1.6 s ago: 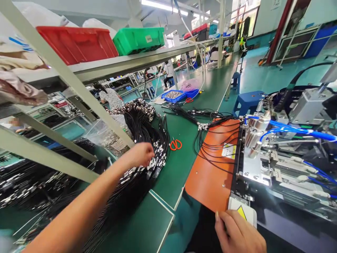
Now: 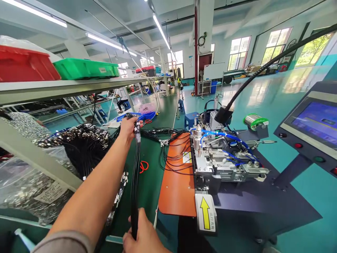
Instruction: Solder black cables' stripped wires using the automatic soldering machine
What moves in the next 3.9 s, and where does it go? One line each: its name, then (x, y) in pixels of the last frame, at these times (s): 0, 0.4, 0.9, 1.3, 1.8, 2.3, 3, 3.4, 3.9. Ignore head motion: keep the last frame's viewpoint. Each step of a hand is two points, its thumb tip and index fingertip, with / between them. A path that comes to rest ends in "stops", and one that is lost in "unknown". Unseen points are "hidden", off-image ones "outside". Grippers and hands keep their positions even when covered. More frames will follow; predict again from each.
thick bundle of black cables: (135, 188) (148, 197) (145, 203) (146, 198) (147, 199) (145, 197) (142, 196) (151, 195) (150, 199)
small clear plastic wrap: (138, 137) (161, 156) (160, 158) (160, 157) (160, 156) (159, 155) (157, 154) (157, 151) (165, 160)
left hand: (138, 117)/(141, 118) (160, 136)/(162, 138) (161, 159)/(161, 161) (161, 159)/(162, 159) (160, 158)/(161, 158) (159, 155)/(156, 158) (158, 159)/(159, 156) (156, 150)/(155, 150) (170, 154)/(168, 155)
right hand: (120, 240)/(128, 223) (121, 239)/(128, 226) outside/(133, 243) (161, 155)/(161, 159) (161, 156)/(162, 158) (161, 157)/(160, 158) (158, 156)/(157, 159) (159, 152)/(159, 153) (168, 158)/(169, 162)

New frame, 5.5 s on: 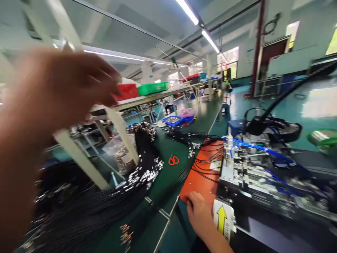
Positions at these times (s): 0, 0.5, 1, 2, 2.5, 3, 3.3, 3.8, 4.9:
thick bundle of black cables: (174, 186) (183, 172) (175, 175) (169, 162) (169, 154) (175, 164) (172, 169) (174, 176) (173, 175)
right hand: (191, 201)/(184, 202) (178, 182)/(180, 174) (173, 185)/(174, 175) (166, 194)/(168, 192) (170, 197)/(173, 184) (165, 186)/(166, 183) (166, 177)/(169, 182) (181, 159)/(181, 160) (186, 175)/(187, 175)

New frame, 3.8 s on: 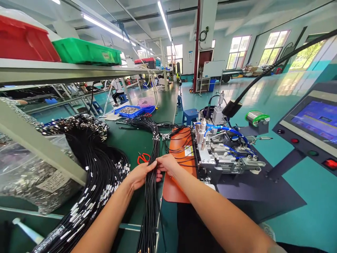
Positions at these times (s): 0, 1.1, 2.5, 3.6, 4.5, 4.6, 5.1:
thick bundle of black cables: (151, 179) (150, 179) (158, 162) stops
small bunch of black cables with stripped ends: hidden (179, 178) (183, 166) stops
left hand: (160, 163)/(159, 166) (163, 176)/(154, 163) (205, 187)/(209, 182) (206, 183)/(205, 186) (205, 184)/(205, 186) (205, 183)/(205, 185) (206, 183)/(207, 184)
right hand: (155, 156)/(155, 158) (169, 173)/(171, 173) (224, 193)/(221, 185) (221, 186)/(218, 177) (214, 183)/(211, 182) (212, 183)/(209, 182) (214, 178)/(214, 181)

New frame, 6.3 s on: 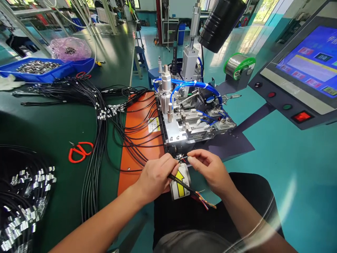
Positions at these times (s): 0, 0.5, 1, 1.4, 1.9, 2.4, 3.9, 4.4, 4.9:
right hand: (189, 160)/(188, 156) (183, 161)/(184, 162) (180, 157)/(181, 162) (187, 162)/(187, 157) (191, 161)/(187, 156) (190, 160)/(186, 156) (189, 160)/(186, 157) (185, 160)/(184, 160) (185, 158)/(183, 160)

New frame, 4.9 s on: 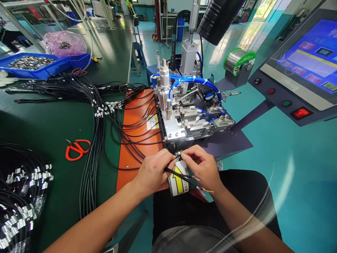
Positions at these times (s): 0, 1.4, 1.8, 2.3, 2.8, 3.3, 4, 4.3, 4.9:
left hand: (174, 162)/(174, 164) (175, 163)/(176, 164) (175, 163)/(177, 164) (175, 162)/(175, 165) (167, 161)/(177, 158) (173, 160)/(177, 159) (164, 161)/(176, 156) (165, 159)/(176, 156) (166, 159)/(175, 156)

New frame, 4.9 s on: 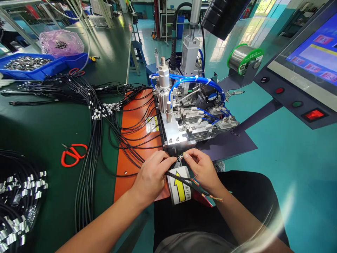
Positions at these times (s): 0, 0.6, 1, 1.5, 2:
right hand: (185, 154)/(184, 159) (184, 154)/(184, 160) (184, 154)/(184, 160) (185, 160)/(183, 166) (183, 159)/(184, 167)

